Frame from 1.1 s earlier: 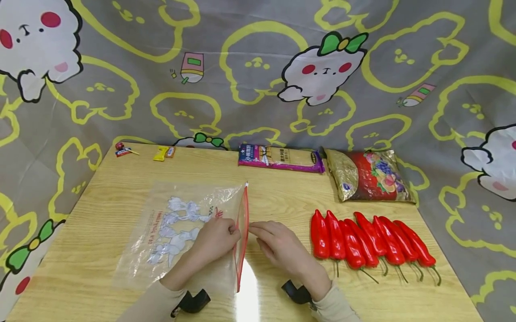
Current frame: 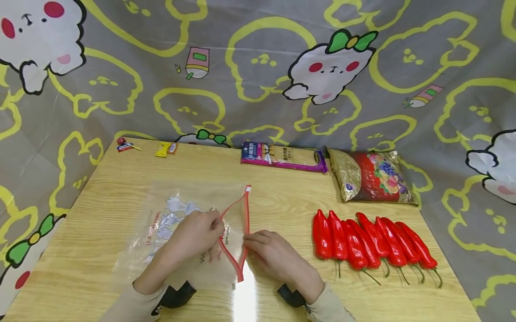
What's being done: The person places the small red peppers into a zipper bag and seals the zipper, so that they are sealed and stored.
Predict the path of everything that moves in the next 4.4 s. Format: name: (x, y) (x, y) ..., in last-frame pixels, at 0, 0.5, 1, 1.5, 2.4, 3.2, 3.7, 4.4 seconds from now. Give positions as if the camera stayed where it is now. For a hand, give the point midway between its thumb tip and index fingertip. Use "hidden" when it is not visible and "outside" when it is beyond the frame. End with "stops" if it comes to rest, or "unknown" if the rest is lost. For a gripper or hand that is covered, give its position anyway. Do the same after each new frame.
red pepper: (322, 235) (322, 235) (320, 234) (288, 228) (231, 237) (227, 240) stops
right hand: (255, 247) (309, 229) (325, 239) (305, 230) (254, 234) (261, 229) (340, 232) (341, 243)

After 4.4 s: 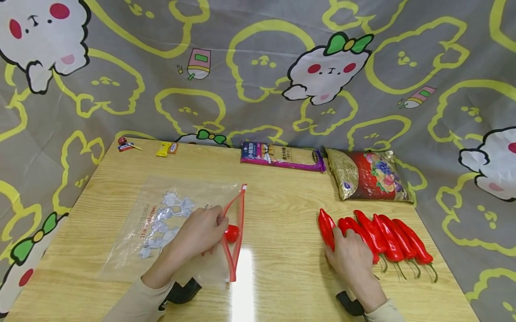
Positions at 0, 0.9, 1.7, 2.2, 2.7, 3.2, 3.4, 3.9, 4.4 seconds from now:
red pepper: (327, 230) (255, 219) (229, 218) stops
red pepper: (345, 226) (345, 226) (345, 226) (345, 226) (345, 226) (347, 239) (346, 239) (301, 234) (246, 251)
right hand: (339, 239) (274, 221) (242, 219) (252, 220) (323, 227) (359, 247) (358, 250) (316, 236) (268, 251)

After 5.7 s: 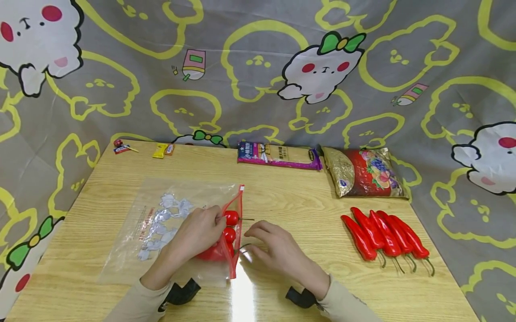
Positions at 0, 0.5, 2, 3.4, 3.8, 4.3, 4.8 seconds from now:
red pepper: (360, 239) hidden (317, 220) (222, 205) (217, 204) stops
red pepper: (369, 229) (369, 229) (369, 229) (369, 229) (369, 229) (369, 229) (360, 222)
right hand: (255, 242) (336, 226) (330, 221) (247, 205) (247, 205) (274, 214) (368, 224)

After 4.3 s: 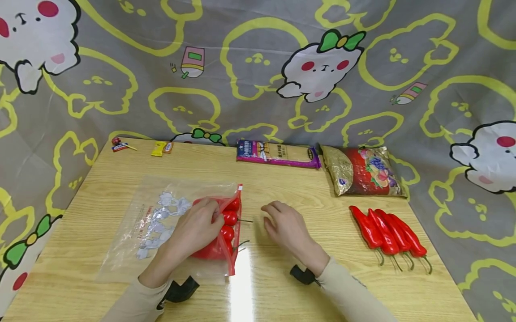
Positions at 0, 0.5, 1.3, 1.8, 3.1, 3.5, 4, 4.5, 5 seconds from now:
red pepper: (367, 227) (359, 221) (362, 222) (289, 219) (220, 237) (221, 238) (217, 244) stops
right hand: (273, 212) (366, 222) (377, 229) (314, 226) (233, 240) (236, 239) (322, 219) (386, 223) (391, 238)

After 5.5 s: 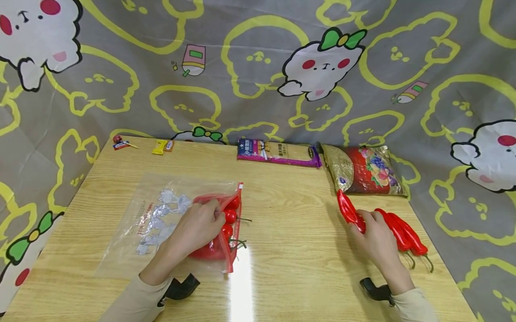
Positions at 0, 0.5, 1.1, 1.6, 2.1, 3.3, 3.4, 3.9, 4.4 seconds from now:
red pepper: (351, 213) (271, 216) (233, 221) (227, 220) hidden hidden hidden hidden hidden
red pepper: (397, 231) (397, 231) (397, 231) (397, 231) (397, 231) (381, 217) (385, 220) (386, 223) (341, 211)
right hand: (360, 217) (288, 221) (255, 222) (238, 221) (234, 220) (390, 219) (398, 224) (401, 232) (351, 211)

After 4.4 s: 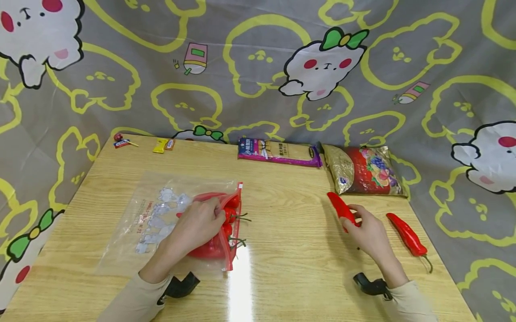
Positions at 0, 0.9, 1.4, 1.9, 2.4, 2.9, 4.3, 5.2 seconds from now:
red pepper: (342, 211) (244, 208) (228, 205) (227, 208) (227, 208) (227, 208) (227, 208) hidden
red pepper: (408, 234) (408, 234) (408, 234) (408, 234) (408, 234) (408, 234) (375, 213) (246, 227)
right hand: (351, 211) (265, 208) (248, 208) (244, 210) (262, 206) (352, 203) (384, 215) (266, 230)

